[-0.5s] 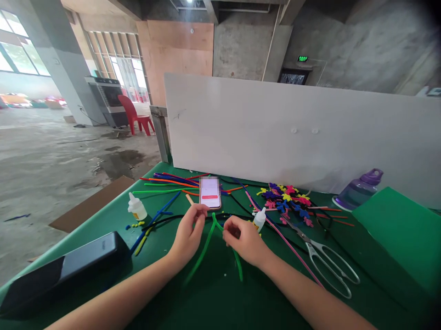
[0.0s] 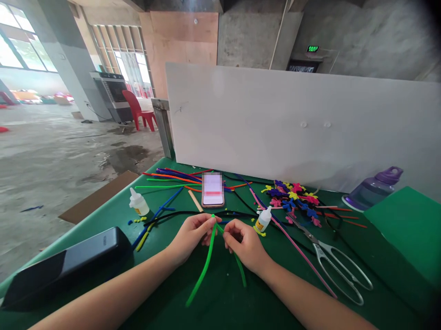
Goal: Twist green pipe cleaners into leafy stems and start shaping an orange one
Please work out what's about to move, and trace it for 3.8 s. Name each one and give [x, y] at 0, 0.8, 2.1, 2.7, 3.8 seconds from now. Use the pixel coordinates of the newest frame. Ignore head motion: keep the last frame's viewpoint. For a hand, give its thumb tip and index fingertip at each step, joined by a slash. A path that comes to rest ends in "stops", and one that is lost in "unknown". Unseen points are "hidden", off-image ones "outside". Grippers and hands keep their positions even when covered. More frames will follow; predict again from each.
green pipe cleaner: [214, 226] [218, 225] [217, 235] [218, 235] [222, 244]
left hand: [216, 217]/[220, 222] [220, 222]/[219, 230] [222, 220]/[217, 232] [223, 225]/[221, 229] [220, 226]/[211, 241]

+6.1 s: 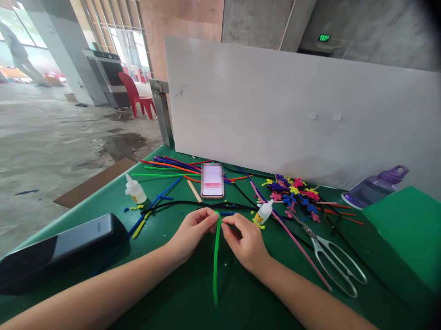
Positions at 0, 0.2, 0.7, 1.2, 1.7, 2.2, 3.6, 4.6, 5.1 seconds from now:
green pipe cleaner: [218, 229] [219, 230] [216, 217] [220, 221] [217, 217] [219, 221] stops
left hand: [218, 213]/[216, 224] [221, 216]/[221, 219] [222, 217]/[219, 221] [224, 225]/[219, 232] [223, 221]/[219, 227] [224, 225]/[217, 232] [225, 222]/[220, 230] [222, 224]/[217, 235] [224, 225]/[219, 234]

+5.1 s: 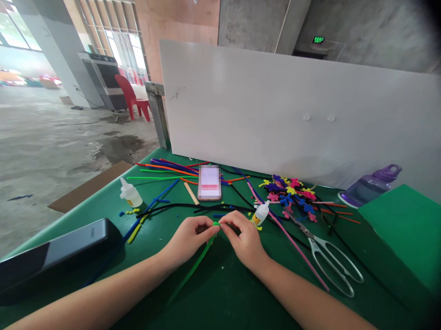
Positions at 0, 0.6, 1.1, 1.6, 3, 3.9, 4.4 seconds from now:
left hand: [220, 228]/[215, 237] [220, 227]/[216, 233] [219, 230]/[213, 237] [216, 222]/[209, 230] [218, 224]/[216, 231] stops
right hand: [224, 224]/[219, 226] [224, 224]/[220, 226] [222, 227]/[218, 228] [224, 224]/[220, 223] [225, 228]/[220, 226] [223, 234]/[218, 235] [222, 235]/[218, 237]

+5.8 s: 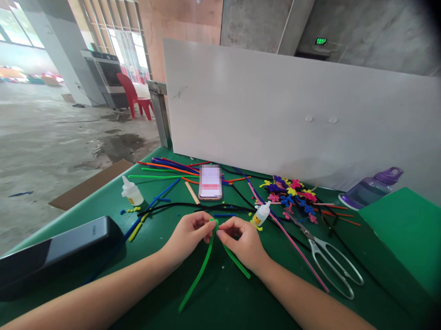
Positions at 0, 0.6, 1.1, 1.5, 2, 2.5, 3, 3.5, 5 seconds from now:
green pipe cleaner: [214, 228] [217, 229] [218, 229] [217, 228] [217, 230] [216, 235] [217, 233] [222, 234] [218, 230]
left hand: [218, 224]/[215, 228] [219, 221]/[217, 229] [218, 218]/[218, 229] [217, 219]/[217, 225] [215, 220]/[215, 228] [219, 224]/[213, 234] [218, 222]/[215, 233] [218, 233]/[224, 228] [219, 226]/[211, 233]
right hand: [218, 233]/[220, 233] [219, 231]/[219, 233] [221, 229]/[218, 229] [223, 223]/[219, 228] [220, 225]/[213, 237] [217, 230]/[220, 236] [222, 233]/[223, 240] [222, 232]/[226, 237] [220, 230]/[217, 235]

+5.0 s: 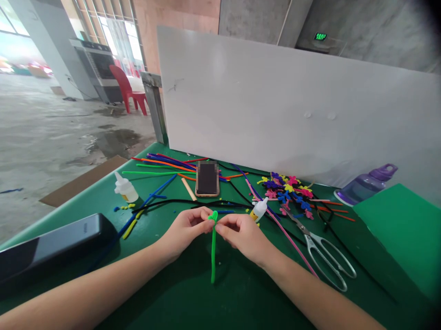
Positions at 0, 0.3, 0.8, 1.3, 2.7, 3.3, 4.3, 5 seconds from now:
left hand: [216, 223]/[208, 229] [215, 218]/[208, 222] [217, 220]/[212, 227] [221, 232]/[213, 237] [219, 224]/[216, 231] stops
right hand: [216, 226]/[214, 232] [222, 224]/[217, 225] [223, 225]/[218, 226] [223, 227]/[217, 227] [223, 224]/[221, 224] stops

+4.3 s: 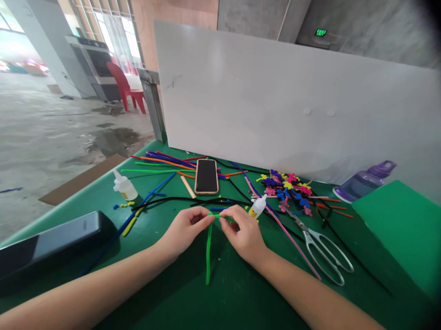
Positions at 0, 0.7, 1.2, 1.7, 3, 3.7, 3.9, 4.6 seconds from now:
right hand: [223, 221]/[220, 218] [224, 220]/[220, 220] [225, 221]/[220, 218] [225, 220]/[220, 218] [222, 223]/[220, 222] [219, 226]/[214, 225] stops

